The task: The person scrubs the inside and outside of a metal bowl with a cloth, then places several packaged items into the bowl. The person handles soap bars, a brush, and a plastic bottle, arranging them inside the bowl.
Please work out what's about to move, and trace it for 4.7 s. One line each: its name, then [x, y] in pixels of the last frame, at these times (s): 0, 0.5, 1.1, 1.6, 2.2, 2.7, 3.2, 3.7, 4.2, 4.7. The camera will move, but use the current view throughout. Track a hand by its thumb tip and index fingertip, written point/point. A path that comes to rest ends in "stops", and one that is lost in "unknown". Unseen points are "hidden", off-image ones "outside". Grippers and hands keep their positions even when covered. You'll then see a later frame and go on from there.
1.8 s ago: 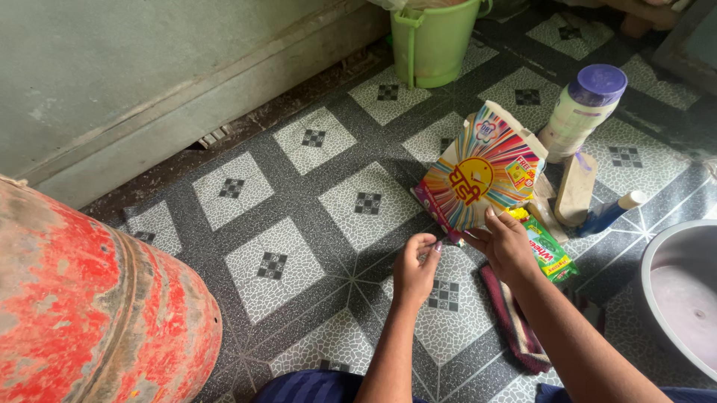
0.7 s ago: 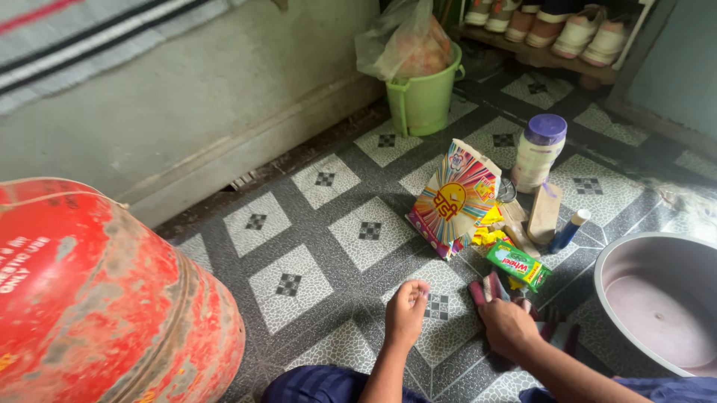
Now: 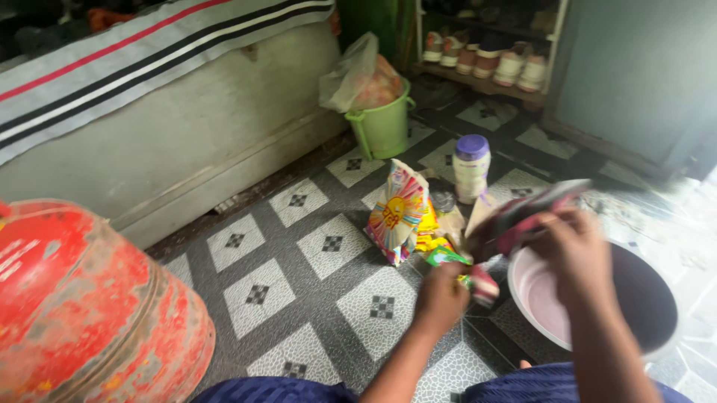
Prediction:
grey metal bowl: [599, 300] [594, 295] [417, 259] [411, 291] [421, 292] [368, 315] [425, 295] [392, 252] [385, 205] [378, 190]
maroon striped cloth: [521, 224] [680, 219] [458, 188] [386, 232] [413, 206] [349, 245] [439, 242] [377, 221] [381, 193] [336, 179]
left hand: [464, 285]/[467, 275] [553, 316]/[572, 316] [379, 244]/[389, 244] [364, 321]/[364, 339] [402, 334]/[375, 332] [306, 244]/[355, 240] [417, 314]/[399, 338] [365, 266]/[383, 285] [363, 269]/[365, 290] [310, 232]/[338, 233]
right hand: [546, 217]/[546, 211] [713, 214]/outside [465, 236]/[465, 211] [391, 249]/[379, 234] [422, 214]/[407, 210] [351, 290]/[349, 273] [427, 225]/[411, 223] [380, 246]/[378, 214] [390, 223]/[389, 181] [348, 195]/[342, 161]

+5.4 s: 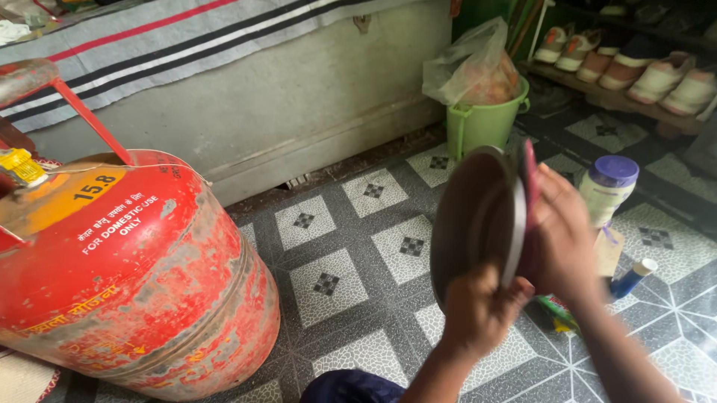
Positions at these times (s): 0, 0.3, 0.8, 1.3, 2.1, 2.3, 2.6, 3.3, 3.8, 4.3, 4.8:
grey metal bowl: [482, 229] [494, 240] [515, 245] [472, 260] [470, 304] [453, 284] [507, 262] [476, 255] [506, 279] [457, 281] [533, 298]
maroon striped cloth: [529, 196] [529, 202] [594, 207] [492, 239] [480, 242] [462, 243] [571, 224] [503, 221] [571, 261] [461, 253] [577, 278]
left hand: [526, 280]/[505, 295] [515, 279]/[501, 285] [551, 326]/[506, 331] [461, 261]/[483, 260] [480, 274]/[496, 263] [432, 255]/[458, 247] [533, 332]/[503, 339] [473, 282]/[477, 303] [509, 340]/[516, 281] [428, 261]/[452, 264] [516, 299]/[498, 333]
right hand: [534, 212]/[533, 176] [533, 230]/[538, 193] [584, 211]/[577, 192] [471, 284]/[481, 243] [493, 273]/[486, 238] [457, 297]/[454, 255] [560, 246]/[560, 217] [495, 263]/[510, 224] [554, 255]/[548, 239] [451, 301]/[447, 258] [565, 250]/[556, 234]

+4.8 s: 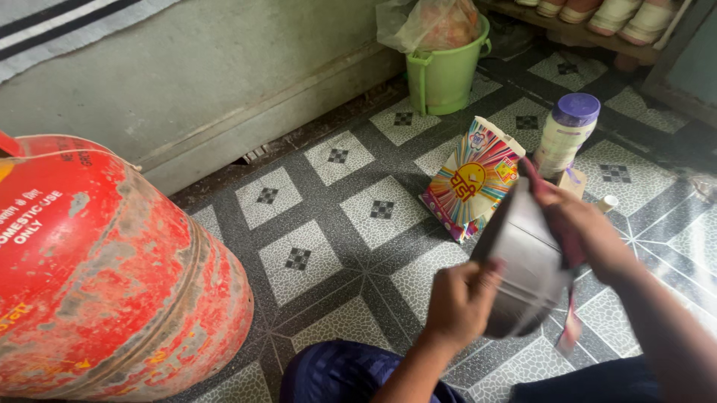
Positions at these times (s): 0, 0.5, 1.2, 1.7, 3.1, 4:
grey metal bowl: [518, 260] [468, 230] [467, 289] [461, 230] [447, 262] [458, 223]
maroon striped cloth: [560, 229] [503, 216] [460, 214] [505, 213] [433, 215] [432, 213]
left hand: [500, 263]/[483, 300] [469, 262]/[458, 289] [467, 266]/[473, 235] [473, 253]/[459, 284] [409, 224]/[444, 219] [405, 235]/[428, 236]
right hand: [547, 201]/[536, 185] [499, 191]/[493, 172] [488, 243]/[476, 200] [506, 194]/[501, 169] [447, 259]/[436, 222] [429, 273]/[425, 224]

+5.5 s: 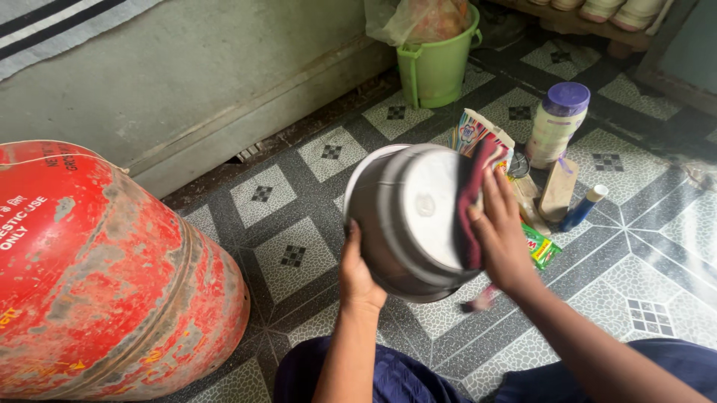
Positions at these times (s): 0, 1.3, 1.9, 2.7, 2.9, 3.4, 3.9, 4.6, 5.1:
grey metal bowl: [417, 222] [476, 225] [397, 220] [428, 230] [423, 229] [394, 222] [422, 238] [432, 235] [456, 247]
maroon striped cloth: [476, 201] [547, 214] [527, 197] [447, 217] [427, 280] [419, 256] [417, 280] [451, 253] [436, 243]
left hand: [353, 224]/[371, 209] [398, 241]/[400, 234] [370, 230]/[348, 193] [382, 238]/[382, 203] [381, 242]/[377, 206] [363, 235]/[340, 208] [375, 232]/[366, 212] [378, 222]/[376, 209] [413, 232]/[407, 210]
right hand: [476, 207]/[489, 167] [547, 175]/[527, 180] [551, 183]/[530, 171] [432, 261]/[434, 226] [400, 295]/[395, 270] [427, 288]/[406, 270] [433, 314]/[418, 302] [445, 279]/[443, 272] [426, 274]/[406, 252]

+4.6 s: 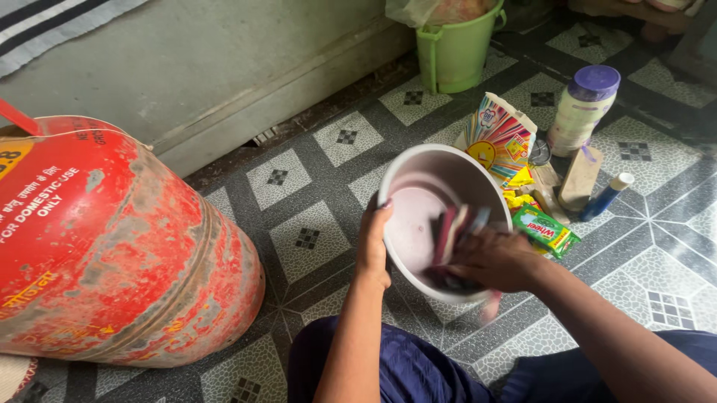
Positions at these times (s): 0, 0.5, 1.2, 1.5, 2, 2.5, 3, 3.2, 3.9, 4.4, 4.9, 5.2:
grey metal bowl: [444, 222] [468, 233] [440, 212] [457, 241] [464, 226] [512, 231] [511, 249] [501, 253] [460, 197] [392, 169] [466, 202] [448, 194]
maroon striped cloth: [462, 241] [446, 230] [418, 250] [461, 195] [439, 272] [458, 230] [485, 187] [465, 181] [474, 212] [490, 182] [482, 220] [456, 274]
left hand: [389, 207]/[387, 195] [424, 218]/[418, 197] [400, 209]/[376, 186] [415, 217]/[406, 193] [406, 211]/[401, 192] [419, 210]/[439, 201] [434, 219]/[441, 210] [432, 227]/[439, 209] [444, 238]/[413, 180] [386, 205]/[342, 170] [462, 242]/[431, 183] [441, 234]/[407, 180]
right hand: [455, 267]/[453, 260] [436, 261]/[416, 239] [424, 264]/[405, 249] [464, 237]/[450, 205] [452, 283]/[432, 275] [447, 224]/[442, 191] [489, 189]/[474, 154] [452, 215]/[427, 186] [491, 197]/[492, 196] [505, 195]/[510, 170] [481, 205]/[475, 191] [473, 254]/[456, 251]

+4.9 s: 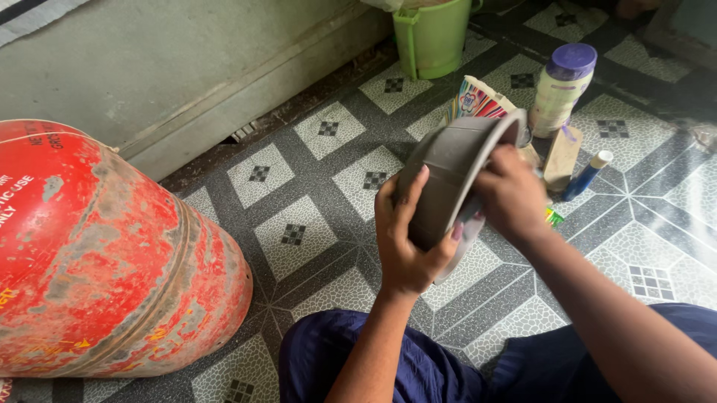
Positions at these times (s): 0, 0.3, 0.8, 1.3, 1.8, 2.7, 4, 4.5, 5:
grey metal bowl: [457, 188] [439, 181] [452, 187] [472, 210] [472, 226] [491, 215] [476, 210] [468, 219] [457, 218]
maroon striped cloth: [476, 207] [453, 263] [508, 138] [431, 192] [469, 282] [442, 182] [475, 158] [437, 185] [437, 230]
left hand: [455, 229]/[421, 170] [433, 222]/[396, 169] [408, 200]/[386, 165] [407, 205]/[409, 183] [427, 212]/[416, 185] [395, 202]/[422, 191] [394, 197]/[408, 186] [401, 195]/[410, 185] [427, 212]/[414, 180]
right hand: [475, 191]/[468, 178] [468, 242]/[452, 239] [504, 163]/[525, 129] [443, 236]/[422, 221] [446, 255]/[445, 259] [452, 203]/[432, 172] [472, 206]/[464, 190] [453, 219]/[427, 194] [444, 232]/[439, 234]

